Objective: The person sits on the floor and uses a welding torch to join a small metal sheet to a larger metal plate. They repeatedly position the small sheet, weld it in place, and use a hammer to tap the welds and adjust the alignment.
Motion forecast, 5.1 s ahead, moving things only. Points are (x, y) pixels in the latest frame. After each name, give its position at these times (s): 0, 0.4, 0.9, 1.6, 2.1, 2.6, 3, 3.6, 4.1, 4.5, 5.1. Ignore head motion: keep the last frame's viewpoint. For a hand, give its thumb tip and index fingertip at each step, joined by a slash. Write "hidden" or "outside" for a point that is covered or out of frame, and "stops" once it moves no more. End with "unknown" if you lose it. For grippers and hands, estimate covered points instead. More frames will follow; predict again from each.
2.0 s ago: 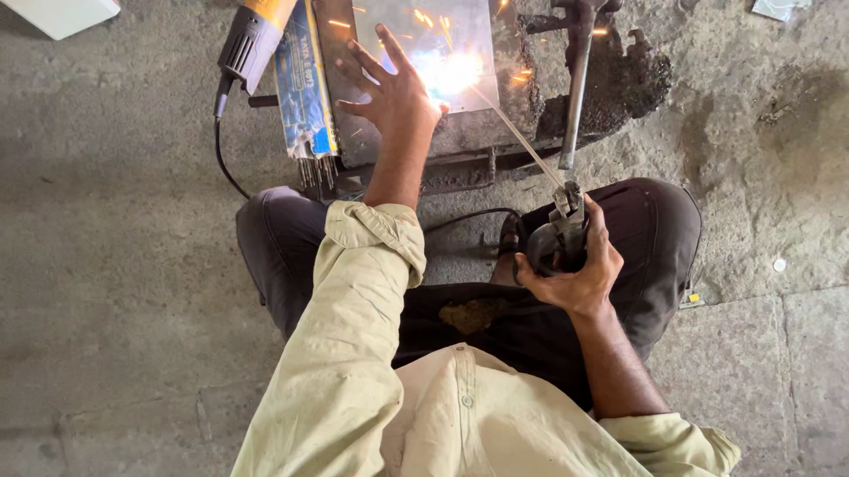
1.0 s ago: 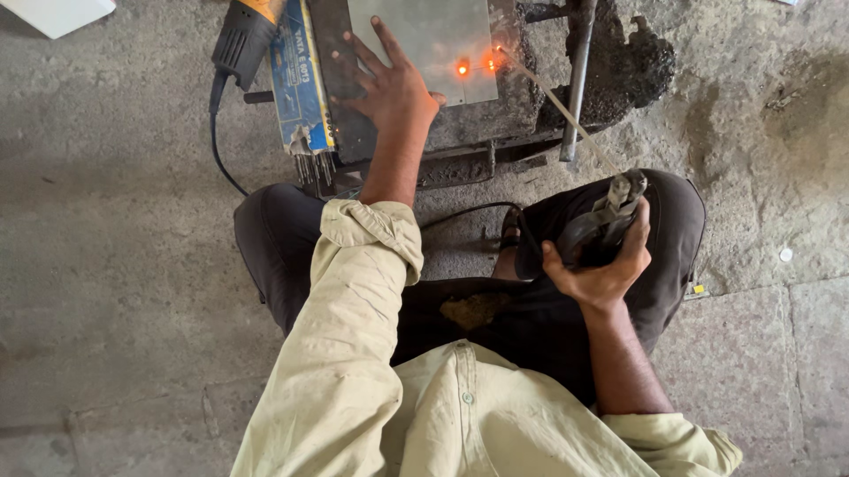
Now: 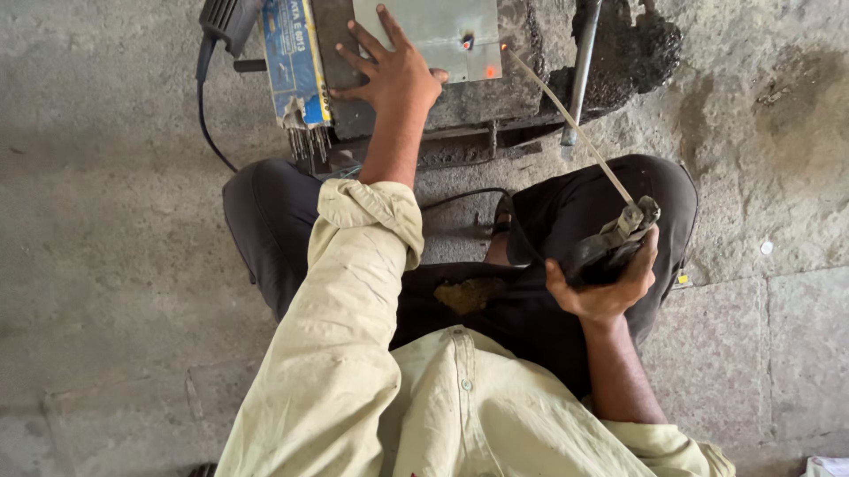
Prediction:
black welding electrode holder with rod: (613, 246) (743, 250) (739, 235) (606, 264) (559, 262) (554, 257) (556, 254) (558, 254) (559, 251) (560, 247) (661, 241)
left hand: (445, 71)/(380, 4) (445, 81)/(379, 13) (447, 98)/(433, 90) (468, 190)/(431, 96) (422, 172)/(432, 105) (421, 163)/(432, 101) (432, 164)/(435, 131) (423, 160)/(432, 100) (422, 162)/(434, 102) (430, 162)/(436, 130) (432, 160)/(441, 119)
right hand: (554, 259)/(653, 227) (704, 255)/(770, 234) (722, 242)/(747, 217) (549, 285)/(635, 266) (515, 281)/(585, 253) (514, 278)/(583, 247) (512, 277)/(581, 243) (514, 275)/(586, 242) (515, 274)/(586, 241) (516, 270)/(588, 240) (586, 253)/(688, 236)

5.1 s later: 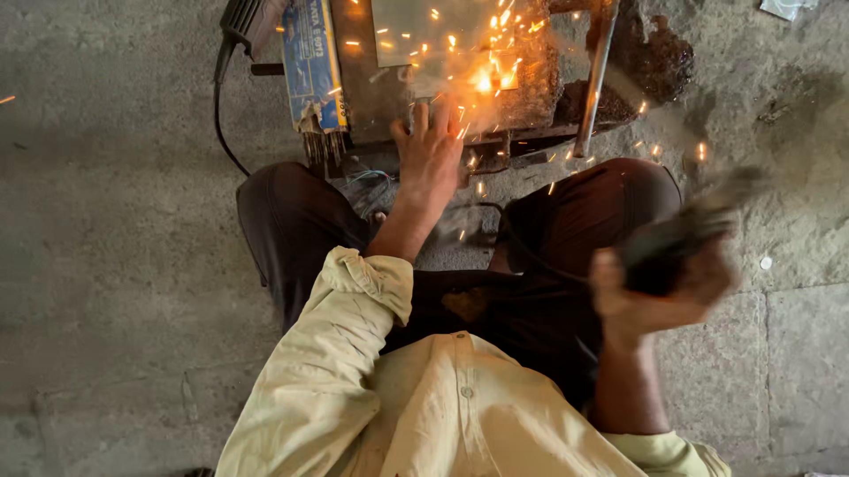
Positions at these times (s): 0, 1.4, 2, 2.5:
black welding electrode holder with rod: (677, 238) (717, 285) stops
steel-handled hammer: (600, 62) (606, 58) (687, 10) (622, 8)
left hand: (445, 152)/(457, 112) (461, 191)/(458, 84) (472, 193)/(453, 84) (470, 189)/(453, 79)
right hand: (603, 247)/(705, 234) (583, 91)/(614, 75) (650, 16)/outside (546, 19)/outside

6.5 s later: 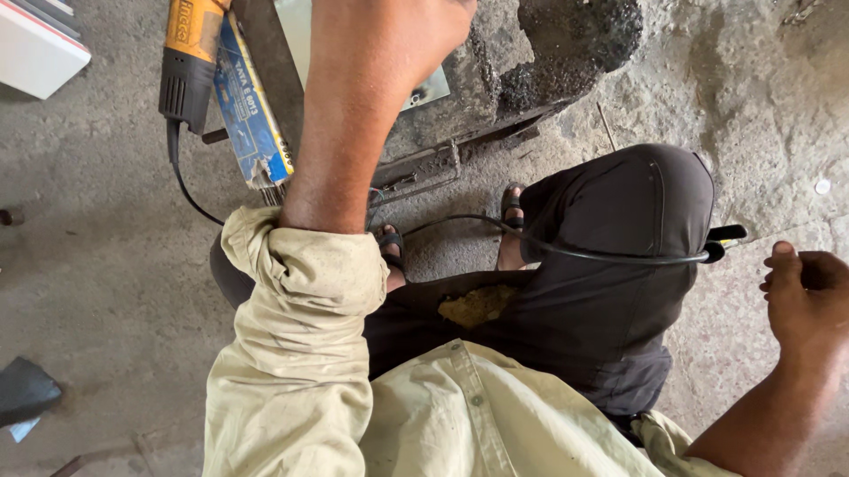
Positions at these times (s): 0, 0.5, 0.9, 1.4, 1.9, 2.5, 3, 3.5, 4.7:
black welding electrode holder with rod: (716, 246) (716, 246) (718, 249) (765, 189) (656, 238) (656, 222) (619, 230) (536, 238) (543, 236)
steel-handled hammer: hidden hidden hidden (431, 3) outside outside outside outside hidden
right hand: (780, 254)/(774, 269) (717, 262)/(697, 286) (727, 256)/(688, 246) (704, 236)/(769, 198) (582, 244)/(698, 233) (589, 232)/(690, 217) (563, 252)/(661, 228) (512, 260)/(571, 227) (509, 260)/(570, 227)

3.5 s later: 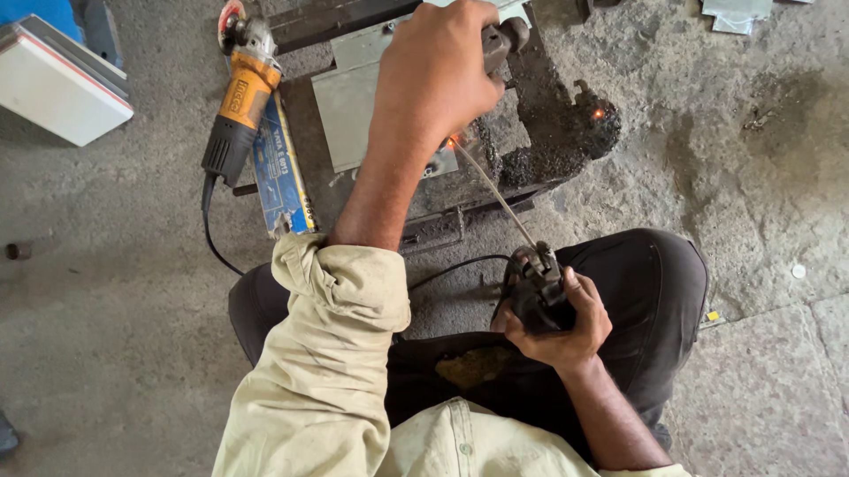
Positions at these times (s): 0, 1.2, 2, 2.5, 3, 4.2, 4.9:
black welding electrode holder with rod: (540, 288) (543, 283) (539, 282) (538, 282) (585, 255) (535, 281) (601, 270)
left hand: (489, 76)/(486, 20) (493, 76)/(472, 53) (496, 70)/(477, 50) unknown
right hand: (518, 307)/(573, 277) (514, 307)/(572, 277) (517, 306)/(572, 275) (515, 304)/(570, 273) (556, 281)/(612, 260) (512, 303)/(565, 269) (559, 294)/(644, 274)

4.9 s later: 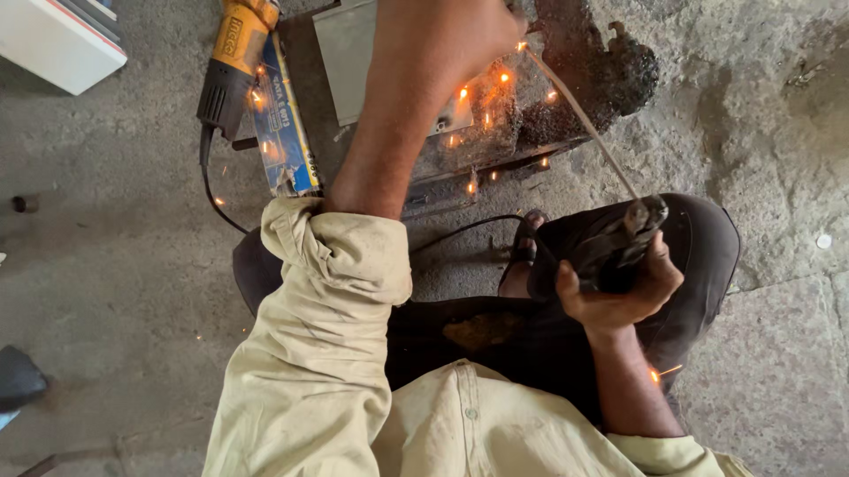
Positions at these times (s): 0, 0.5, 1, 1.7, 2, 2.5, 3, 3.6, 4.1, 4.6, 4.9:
black welding electrode holder with rod: (618, 246) (650, 241) (815, 294) (751, 288) (760, 331) stops
steel-handled hammer: hidden hidden (462, 93) (362, 105) (314, 133) (401, 237) (548, 90) (517, 112) (548, 60) (516, 134) (520, 134)
right hand: (565, 266)/(656, 248) (594, 255)/(686, 244) outside/(826, 261) (812, 291)/(767, 288) outside (415, 226)/(388, 191) (527, 119)/(548, 91) (494, 104)/(507, 65) (531, 69)/(564, 29) (488, 127)/(498, 85) (494, 127)/(504, 89)

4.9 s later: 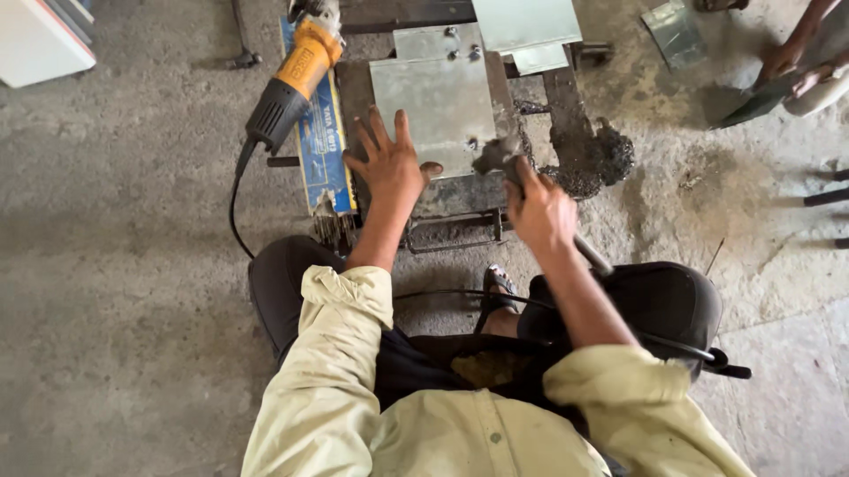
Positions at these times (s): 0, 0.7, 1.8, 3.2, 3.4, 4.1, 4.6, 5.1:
steel-handled hammer: (533, 191) (533, 168) (566, 155) (630, 146) (617, 142) (643, 176) stops
notched metal plate with welded tabs: (434, 101) (434, 101) (436, 99) (440, 99) (447, 81) (487, 148) stops
left hand: (440, 171)/(397, 112) (437, 168)/(396, 109) (431, 173)/(378, 103) (409, 59)/(383, 39) (390, 28)/(367, 14) (358, 197)/(345, 201) (550, 427)/(549, 396) (601, 440)/(604, 381)
right hand: (514, 183)/(523, 157) (517, 166)/(528, 140) (544, 153)/(550, 125) (573, 145)/(585, 132) (575, 142)/(585, 132) (627, 111)/(572, 103) (610, 120)/(551, 115) (578, 122)/(531, 126)

